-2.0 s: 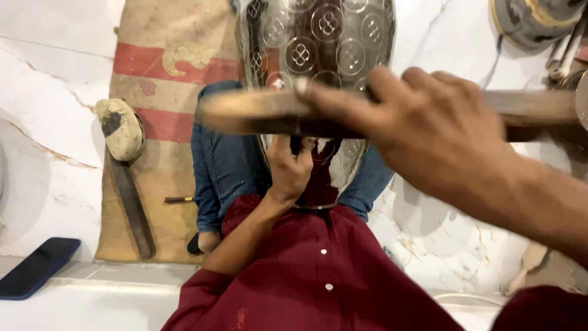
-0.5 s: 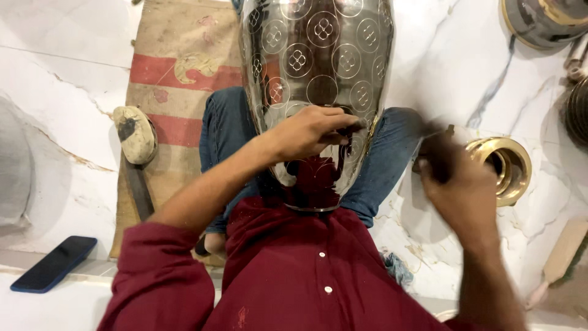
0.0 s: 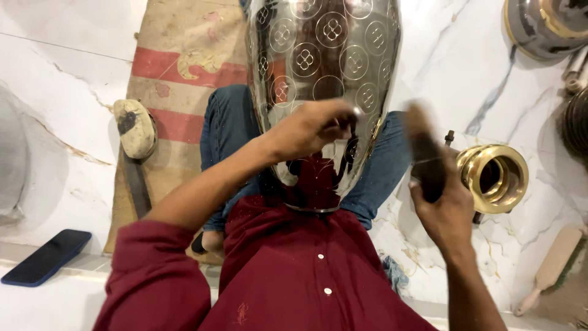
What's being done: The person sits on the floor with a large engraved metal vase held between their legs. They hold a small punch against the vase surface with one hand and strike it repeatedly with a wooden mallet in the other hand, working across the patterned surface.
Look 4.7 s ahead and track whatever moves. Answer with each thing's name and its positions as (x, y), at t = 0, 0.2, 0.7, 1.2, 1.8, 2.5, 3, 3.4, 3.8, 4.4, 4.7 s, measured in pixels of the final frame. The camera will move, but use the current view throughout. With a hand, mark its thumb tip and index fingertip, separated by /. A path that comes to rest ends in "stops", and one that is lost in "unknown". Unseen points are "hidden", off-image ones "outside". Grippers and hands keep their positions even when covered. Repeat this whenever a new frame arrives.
long wooden mallet stick: (428, 161) (407, 169) (444, 168) (380, 121) (460, 135) (386, 122) (459, 156) (430, 205) (406, 178) (420, 170) (449, 116)
small dark metal punch: (345, 120) (347, 129) (354, 138) (305, 138) (302, 144) (307, 138) (352, 141) (363, 161) (359, 132) (356, 135) (337, 122)
left hand: (347, 140)/(360, 119) (343, 144)/(363, 117) (343, 151)/(368, 129) (324, 142)/(315, 129) (319, 141)/(307, 129) (326, 139)/(318, 128) (342, 155)/(364, 136) (348, 169)/(377, 161) (350, 148)/(377, 126) (347, 149)/(372, 129) (337, 138)/(345, 114)
right hand: (414, 184)/(445, 145) (407, 190)/(419, 149) (420, 179)/(452, 148) (408, 147)/(368, 97) (410, 128)/(371, 91) (408, 141)/(365, 98) (416, 179)/(435, 146) (401, 200)/(431, 186) (393, 198)/(421, 163) (413, 176)/(445, 146) (438, 152)/(437, 97)

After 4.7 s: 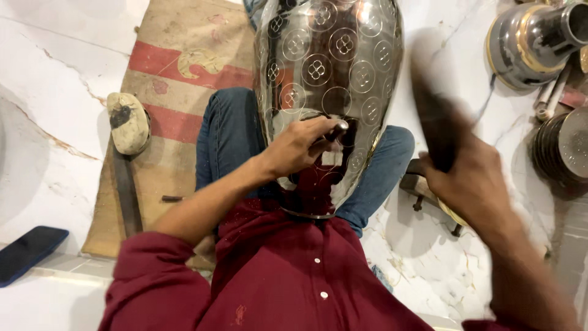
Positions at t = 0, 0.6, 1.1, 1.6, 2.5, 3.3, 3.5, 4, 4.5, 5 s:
long wooden mallet stick: (441, 133) (439, 155) (449, 144) (452, 156) (403, 190) (418, 190) (382, 178) (432, 142) (438, 135) (409, 163)
small dark metal punch: (336, 131) (297, 165) (304, 148) (293, 152) (337, 146) (354, 109) (354, 119) (344, 125) (340, 119) (336, 113)
left hand: (335, 147)/(344, 125) (312, 151)/(304, 138) (323, 144)/(308, 132) (309, 141)/(300, 129) (332, 159)/(350, 144) (352, 122)/(368, 98) (347, 135)/(369, 111) (337, 136)/(356, 118) (302, 134)/(295, 116) (340, 127)/(347, 109)
right hand: (429, 166)/(431, 116) (373, 157)/(316, 122) (425, 141)/(380, 102) (386, 145)/(338, 105) (394, 190)/(414, 162) (381, 183)/(405, 175) (380, 191)/(405, 160) (406, 168)/(423, 134) (413, 131)/(378, 87) (403, 174)/(423, 135)

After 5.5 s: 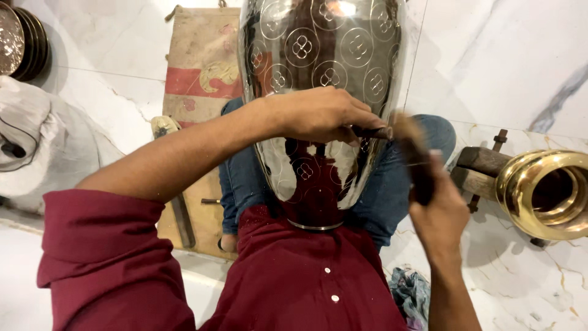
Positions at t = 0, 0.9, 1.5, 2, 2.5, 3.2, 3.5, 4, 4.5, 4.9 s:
long wooden mallet stick: (418, 170) (447, 105) (447, 129) (395, 123) (399, 104) (479, 161) (430, 156) (465, 150) (435, 128) (402, 136)
small dark metal punch: (372, 132) (331, 113) (298, 144) (294, 151) (306, 120) (362, 123) (342, 106) (358, 125) (305, 129) (292, 159)
left hand: (354, 145)/(385, 128) (341, 126)/(341, 102) (314, 133)/(299, 121) (311, 131)/(289, 117) (324, 122)/(316, 112) (351, 139)/(372, 119) (346, 123)/(359, 97) (349, 142)/(373, 115) (324, 131)/(315, 118) (306, 143)/(293, 129)
right hand: (413, 185)/(434, 162) (449, 138)/(445, 73) (410, 135)/(346, 92) (380, 115)/(317, 73) (440, 129)/(383, 78) (435, 170)/(464, 158) (414, 179)/(445, 136) (435, 172)/(474, 145) (428, 147)/(397, 90) (396, 146)/(326, 116)

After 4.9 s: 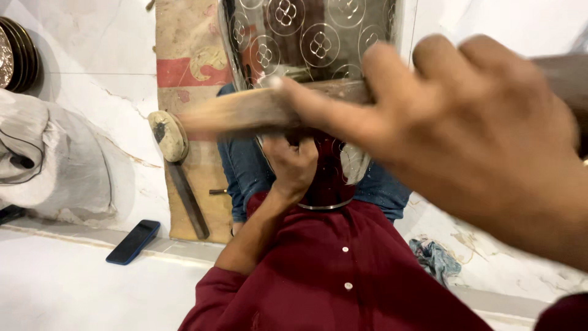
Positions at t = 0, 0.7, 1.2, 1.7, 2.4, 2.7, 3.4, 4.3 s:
long wooden mallet stick: (404, 99) (408, 86) (459, 99) (427, 159) (495, 157) (462, 131) (416, 78) (357, 88)
small dark metal punch: (293, 140) (292, 130) (339, 99) (374, 125) (373, 102) (369, 97) (300, 121) hidden
left hand: (306, 122)/(291, 108) (312, 113)/(292, 99) (343, 112)/(347, 91) (360, 131)/(391, 123) (358, 120)/(389, 94) (356, 114)/(382, 86) (320, 111)/(305, 99) (314, 116)/(301, 107)
right hand: (399, 111)/(320, 87) (391, 79)/(311, 27) (452, 110)/(460, 55) (414, 164)/(458, 144) (435, 146)/(467, 134) (439, 141)/(476, 112) (430, 103)/(340, 52) (393, 96)/(344, 46)

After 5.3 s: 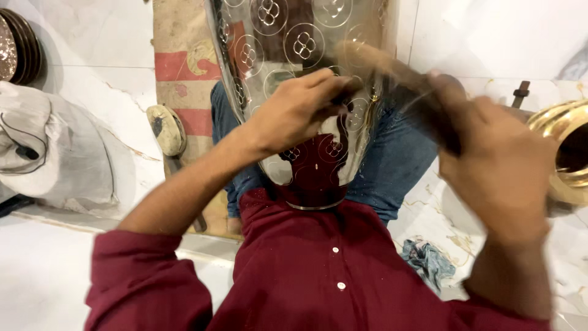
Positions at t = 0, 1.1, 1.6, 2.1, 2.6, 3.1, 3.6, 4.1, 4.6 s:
long wooden mallet stick: (441, 120) (437, 162) (425, 141) (443, 134) (553, 140) (376, 47) (476, 61) (444, 143) (474, 139)
small dark metal punch: (342, 94) (181, 1) (198, 137) (334, 53) (364, 79) (286, 105) (316, 76) (370, 66) (372, 89)
left hand: (342, 111)/(350, 84) (230, 10)/outside (207, 109)/(207, 112) (341, 81)/(347, 34) (346, 101)/(377, 71) (307, 90)/(292, 75) (331, 87)/(331, 60) (355, 89)/(390, 52) (354, 104)/(395, 78)
right hand: (441, 121)/(460, 83) (399, 161)/(452, 139) (394, 136)/(443, 108) (429, 158)/(489, 111) (468, 142)/(544, 104) (388, 62)/(313, 9) (485, 106)/(467, 34) (429, 172)/(478, 124) (465, 153)/(500, 141)

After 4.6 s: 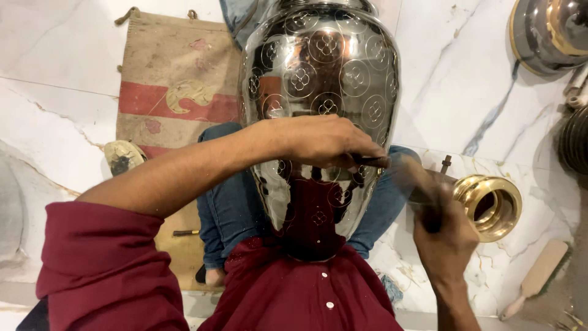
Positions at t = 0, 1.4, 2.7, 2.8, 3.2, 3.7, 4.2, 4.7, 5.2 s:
long wooden mallet stick: (426, 198) (433, 126) (438, 181) (483, 182) (457, 178) (486, 182) (471, 150) (416, 147) (444, 130)
small dark metal punch: (370, 161) (295, 151) (359, 148) (364, 149) (350, 124) (363, 149) (335, 144) (294, 170) (296, 153)
left hand: (354, 170)/(388, 156) (315, 148)/(299, 139) (351, 159)/(371, 139) (351, 163)/(372, 143) (354, 148)/(368, 126) (351, 164)/(378, 138) (339, 156)/(348, 136) (313, 162)/(299, 154) (315, 153)/(299, 140)
right hand: (422, 208)/(443, 201) (431, 140)/(377, 94) (430, 182)/(456, 149) (425, 191)/(464, 165) (424, 202)/(459, 167) (440, 190)/(469, 176) (444, 185)/(462, 131) (401, 156)/(337, 113) (428, 140)/(383, 86)

